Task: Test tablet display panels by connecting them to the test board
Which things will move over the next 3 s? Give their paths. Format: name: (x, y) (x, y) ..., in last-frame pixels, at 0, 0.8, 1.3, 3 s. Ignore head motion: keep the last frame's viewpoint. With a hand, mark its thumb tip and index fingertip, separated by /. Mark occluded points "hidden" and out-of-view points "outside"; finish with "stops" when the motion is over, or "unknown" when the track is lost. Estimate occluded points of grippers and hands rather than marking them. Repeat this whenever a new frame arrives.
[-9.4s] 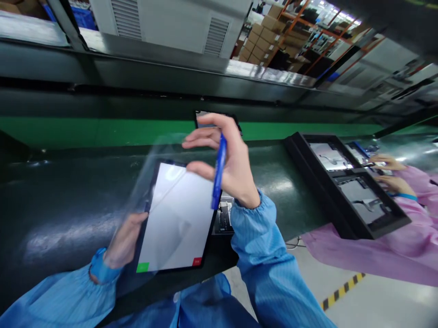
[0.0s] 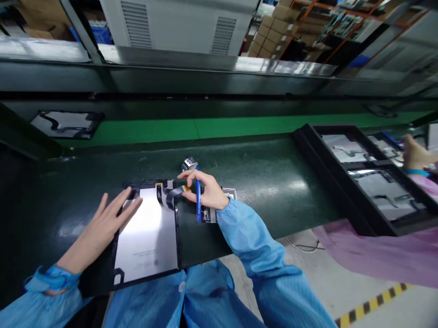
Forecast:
blue pen: (198, 194) (204, 215) (206, 186) (194, 183)
orange flex cable: (186, 189) (187, 205) (197, 196) (197, 196)
left hand: (111, 215)/(136, 197) (177, 210)/(173, 216) (148, 238)/(156, 217) unknown
right hand: (183, 193)/(191, 187) (180, 211)/(193, 204) (190, 179)/(193, 170) (188, 183)/(185, 161)

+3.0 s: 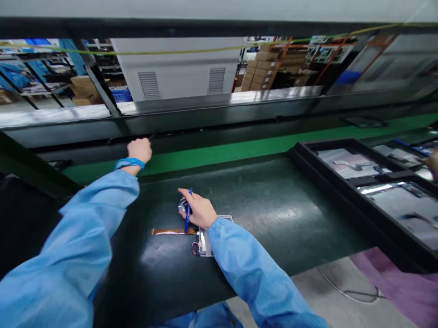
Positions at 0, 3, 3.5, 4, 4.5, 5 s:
blue pen: (188, 211) (240, 295) (197, 231) (198, 231) (209, 229) (198, 231)
tablet display panel: hidden (169, 256) (130, 300) (103, 262) (144, 233) (147, 230)
orange flex cable: (171, 231) hidden hidden (172, 231) (203, 226) (173, 225)
right hand: (182, 212)/(178, 190) (209, 263)/(208, 253) (172, 236)/(167, 231) (190, 237)/(182, 223) (191, 227)/(189, 220) (171, 229)/(174, 231)

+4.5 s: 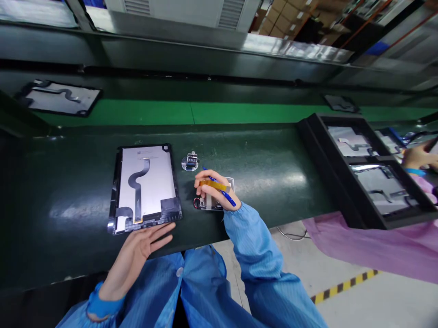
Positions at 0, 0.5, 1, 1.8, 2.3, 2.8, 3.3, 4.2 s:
blue pen: (220, 189) (210, 189) (195, 179) (193, 186) (192, 186) (193, 187) (197, 183) (176, 209)
orange flex cable: (214, 185) (183, 182) (174, 177) (173, 187) (173, 186) (173, 187) (177, 189) (188, 187)
left hand: (155, 226)/(159, 226) (150, 217)/(158, 233) (145, 157)/(156, 179) (163, 179)/(162, 184) (163, 179)/(161, 185) (165, 181)/(163, 188) (167, 183)/(165, 190) (137, 164)/(140, 152)
right hand: (201, 185)/(197, 178) (181, 186)/(183, 187) (171, 174)/(171, 182) (167, 182)/(168, 190) (166, 182)/(169, 190) (167, 184)/(169, 190) (174, 171)/(173, 175) (154, 201)/(165, 210)

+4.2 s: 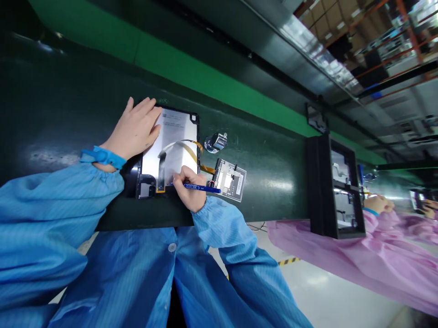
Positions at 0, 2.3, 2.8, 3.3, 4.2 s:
blue pen: (198, 188) (242, 185) (268, 170) (204, 172) (267, 143)
tablet display panel: (168, 153) hidden hidden (169, 139) (181, 155)
right hand: (176, 174)/(186, 186) (237, 170)/(233, 167) (273, 146)/(244, 149) (189, 158)/(195, 141) (239, 117)/(241, 132)

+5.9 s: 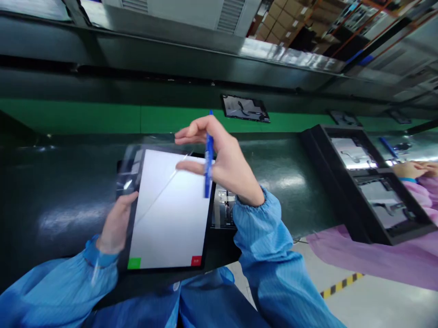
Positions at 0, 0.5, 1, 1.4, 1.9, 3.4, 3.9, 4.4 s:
blue pen: (209, 157) (202, 152) (190, 151) (189, 151) (189, 151) outside (208, 231) (170, 216)
clear protective film: (154, 196) (117, 161) (115, 167) (112, 169) (114, 169) (108, 244) (155, 212) (165, 207)
right hand: (174, 158)/(178, 136) (176, 155)/(176, 110) (168, 148)/(169, 124) (167, 149)/(167, 127) (167, 149)/(166, 127) outside (178, 239)/(168, 207) (153, 220)/(149, 205)

